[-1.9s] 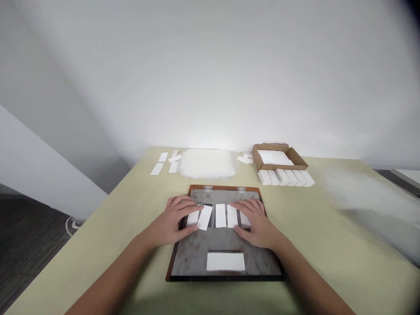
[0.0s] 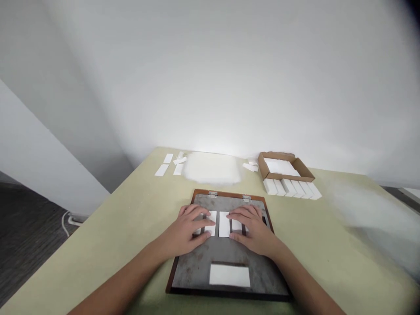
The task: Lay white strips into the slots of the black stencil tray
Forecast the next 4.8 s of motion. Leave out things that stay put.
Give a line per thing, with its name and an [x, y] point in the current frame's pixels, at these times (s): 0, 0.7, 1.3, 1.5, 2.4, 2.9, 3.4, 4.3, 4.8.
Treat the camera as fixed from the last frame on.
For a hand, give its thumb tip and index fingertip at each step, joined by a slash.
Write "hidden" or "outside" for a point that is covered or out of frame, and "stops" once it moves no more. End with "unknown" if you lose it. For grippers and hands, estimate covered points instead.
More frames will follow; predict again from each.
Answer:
hinged metal stencil plate: [228, 242] [228, 242] [228, 242] [228, 242] [239, 182] [231, 168] stops
left hand: [208, 234]/[215, 228] [212, 250]/[225, 235] [219, 276]/[229, 249] [220, 297]/[234, 275] [243, 173]/[230, 168] [237, 140]/[235, 139] [173, 245]/[188, 225] unknown
right hand: [230, 236]/[227, 219] [231, 235]/[227, 222] [242, 264]/[236, 239] [236, 293]/[228, 268] [276, 267]/[275, 245] [272, 267]/[269, 245] [250, 260]/[247, 241] [199, 229]/[193, 214] [193, 240]/[193, 211]

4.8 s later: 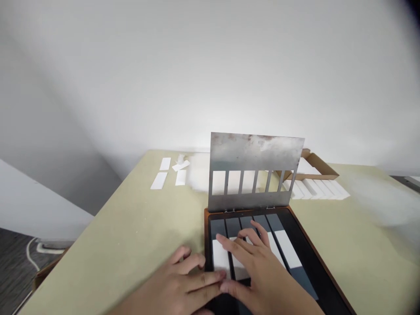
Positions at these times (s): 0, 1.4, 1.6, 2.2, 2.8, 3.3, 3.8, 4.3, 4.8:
left hand: [210, 312]/[229, 287] [223, 293]/[229, 295] [224, 295]/[233, 294] [219, 299]/[230, 289] [219, 291]/[226, 288] [227, 297]/[230, 294] [234, 260]/[234, 257] [221, 271]/[233, 262] outside/[246, 298]
right hand: [224, 285]/[217, 239] [242, 253]/[218, 236] [233, 245]/[220, 229] [227, 253]/[226, 263] [233, 270]/[235, 284] [249, 267]/[243, 257] [249, 280]/[241, 254] [250, 277]/[240, 254] [251, 276]/[240, 250]

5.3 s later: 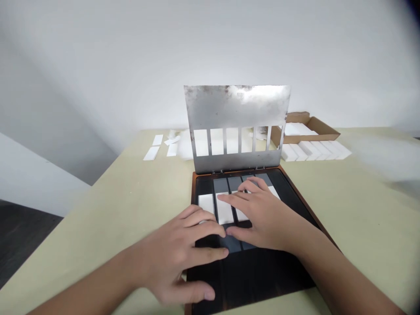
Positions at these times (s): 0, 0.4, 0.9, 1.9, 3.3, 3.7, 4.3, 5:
left hand: [214, 296]/[230, 257] [215, 262]/[222, 233] [217, 302]/[219, 262] [217, 309]/[214, 266] [221, 296]/[235, 258] [222, 268]/[237, 231] [218, 247]/[231, 227] [216, 240]/[226, 212]
right hand: [229, 231]/[219, 199] [228, 248]/[219, 195] [231, 222]/[220, 195] [230, 221]/[225, 213] [229, 223]/[219, 195] [235, 219]/[219, 194] [237, 223]/[219, 196] [228, 224]/[219, 194]

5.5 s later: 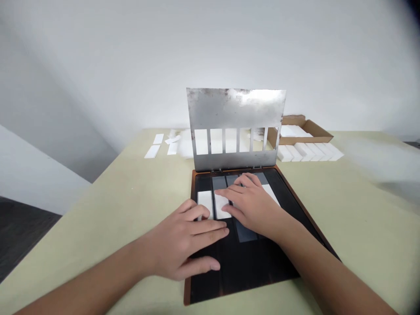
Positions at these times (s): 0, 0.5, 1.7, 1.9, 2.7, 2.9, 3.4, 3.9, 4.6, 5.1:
left hand: [217, 260]/[230, 232] [220, 245]/[232, 220] [215, 230]/[228, 216] [216, 231]/[229, 216] [222, 237]/[229, 221] [233, 220]/[229, 216] [235, 199]/[237, 202] [240, 236]/[246, 228] [239, 225]/[247, 212] [238, 223]/[240, 210]
right hand: [224, 207]/[216, 194] [227, 201]/[216, 194] [224, 197]/[224, 205] [225, 198]/[225, 205] [251, 190]/[250, 197] [251, 194]/[241, 193] [243, 216]/[236, 198] [238, 212]/[232, 181] [250, 209]/[234, 187] [239, 213]/[230, 191]

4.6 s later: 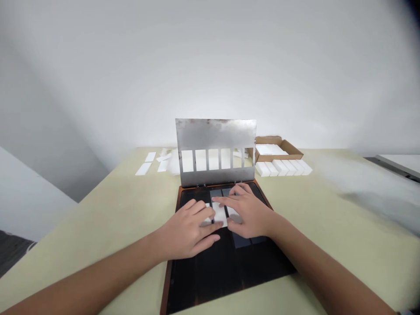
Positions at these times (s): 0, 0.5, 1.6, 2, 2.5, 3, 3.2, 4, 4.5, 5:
left hand: [218, 237]/[225, 225] [217, 235]/[220, 223] [216, 231]/[221, 218] [217, 237]/[218, 218] [216, 233]/[223, 224] [212, 236]/[219, 221] [213, 237]/[219, 224] [213, 241]/[227, 225] [211, 238]/[224, 226] [211, 234]/[223, 226]
right hand: [228, 222]/[214, 201] [218, 226]/[212, 206] [216, 229]/[212, 205] [220, 214]/[212, 205] [224, 211]/[212, 205] [214, 225]/[210, 206] [219, 215]/[211, 206] [220, 208]/[219, 194] [222, 208]/[218, 210] [222, 212]/[220, 217]

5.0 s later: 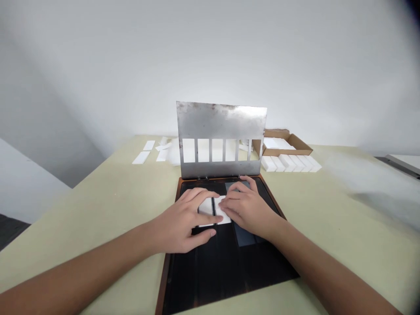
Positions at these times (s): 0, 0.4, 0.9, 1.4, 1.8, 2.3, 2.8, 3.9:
left hand: [212, 230]/[225, 222] [211, 231]/[224, 222] [212, 231]/[224, 222] [211, 232]/[225, 222] [212, 230]/[225, 222] [211, 230]/[226, 222] [229, 220]/[223, 227] [231, 221]/[242, 216]
right hand: [224, 207]/[222, 212] [224, 207]/[222, 211] [224, 207]/[222, 212] [224, 208]/[223, 213] [224, 207]/[223, 212] [223, 209]/[225, 217] [243, 188]/[241, 195] [239, 219]/[234, 196]

